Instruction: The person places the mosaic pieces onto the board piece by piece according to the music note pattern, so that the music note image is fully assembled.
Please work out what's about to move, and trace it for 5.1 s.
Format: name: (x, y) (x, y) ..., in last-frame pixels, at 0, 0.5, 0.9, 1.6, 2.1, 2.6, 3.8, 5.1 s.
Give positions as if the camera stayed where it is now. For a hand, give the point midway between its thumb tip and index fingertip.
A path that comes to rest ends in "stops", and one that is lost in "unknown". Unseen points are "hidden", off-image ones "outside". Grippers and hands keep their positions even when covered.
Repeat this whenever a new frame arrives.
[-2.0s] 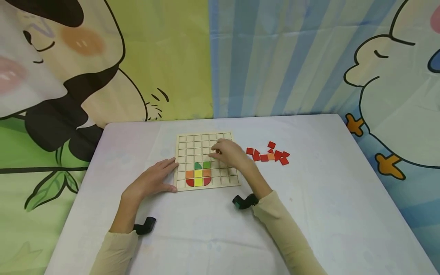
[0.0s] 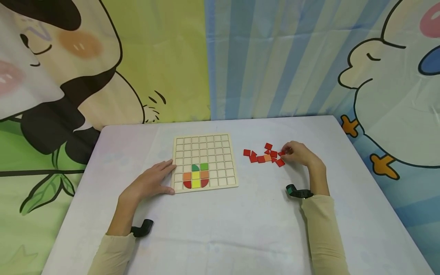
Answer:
red quarter-circle tile: (282, 154) (278, 140) (262, 138) (254, 139) (248, 141) (237, 148) (199, 160) (186, 168)
right hand: (280, 155) (277, 142) (261, 139) (252, 141) (243, 141) (233, 150) (198, 162) (183, 169)

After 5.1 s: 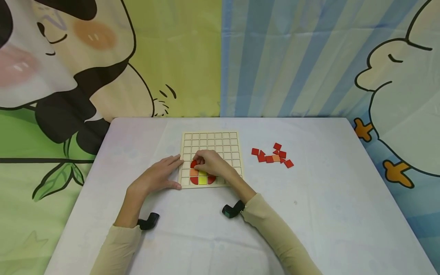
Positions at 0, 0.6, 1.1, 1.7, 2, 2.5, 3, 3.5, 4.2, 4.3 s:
orange square tile: (276, 158) (276, 158) (276, 158) (276, 158) (276, 158) (276, 158) (276, 158) (277, 157) (274, 148) (270, 146)
right hand: (191, 165) (195, 159) (221, 137) (250, 129) (260, 128) (277, 135) (275, 158) (276, 159) (272, 151) (268, 149)

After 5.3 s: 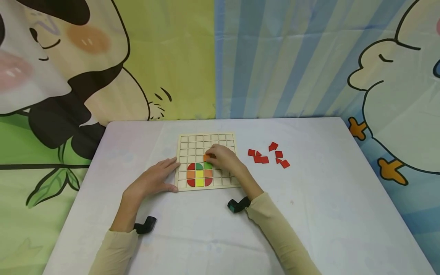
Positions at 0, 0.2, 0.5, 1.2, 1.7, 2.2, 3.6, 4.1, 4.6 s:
right hand: (204, 158) (204, 158) (204, 158) (204, 158) (206, 148) (258, 131) (255, 149) (250, 152) (249, 152)

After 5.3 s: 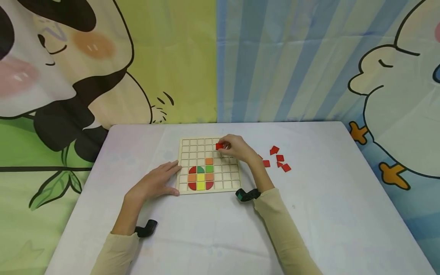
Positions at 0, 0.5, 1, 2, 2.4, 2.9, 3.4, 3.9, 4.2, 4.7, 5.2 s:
red square tile: (220, 146) (211, 153) stops
red square tile: (259, 163) (259, 163) (259, 163) (259, 163) (259, 163) (259, 163) (258, 162) (256, 154) (240, 142) (210, 147) (210, 147)
right hand: (217, 148) (206, 154) (205, 155) (211, 143) (249, 146) (257, 165) (257, 164) (253, 157) (238, 145) (208, 148) (207, 147)

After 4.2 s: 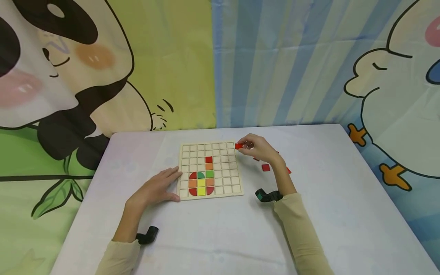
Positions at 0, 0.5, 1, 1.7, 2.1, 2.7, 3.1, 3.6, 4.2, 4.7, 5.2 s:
red square tile: (239, 146) (210, 152) stops
red square tile: (274, 153) (274, 153) (274, 153) (274, 153) (274, 153) (274, 153) (274, 153) (276, 152) (261, 143) (221, 145) (209, 147)
right hand: (237, 149) (208, 153) (207, 152) (205, 152) (205, 150) (252, 141) (273, 152) (274, 153) (259, 145) (218, 147) (205, 147)

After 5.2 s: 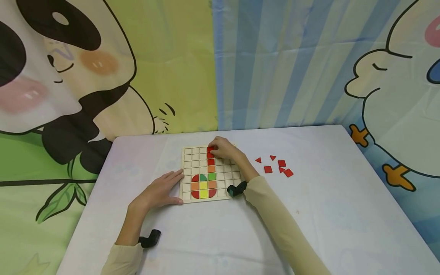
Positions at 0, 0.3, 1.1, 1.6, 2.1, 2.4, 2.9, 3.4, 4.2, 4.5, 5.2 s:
red square tile: (268, 170) (268, 170) (268, 170) (268, 170) (268, 170) (268, 170) (268, 170) (268, 168) (259, 159) (235, 155) (219, 160)
right hand: (207, 149) (207, 149) (207, 148) (216, 144) (262, 144) (268, 149) (272, 165) (268, 171) (257, 162) (232, 157) (216, 161)

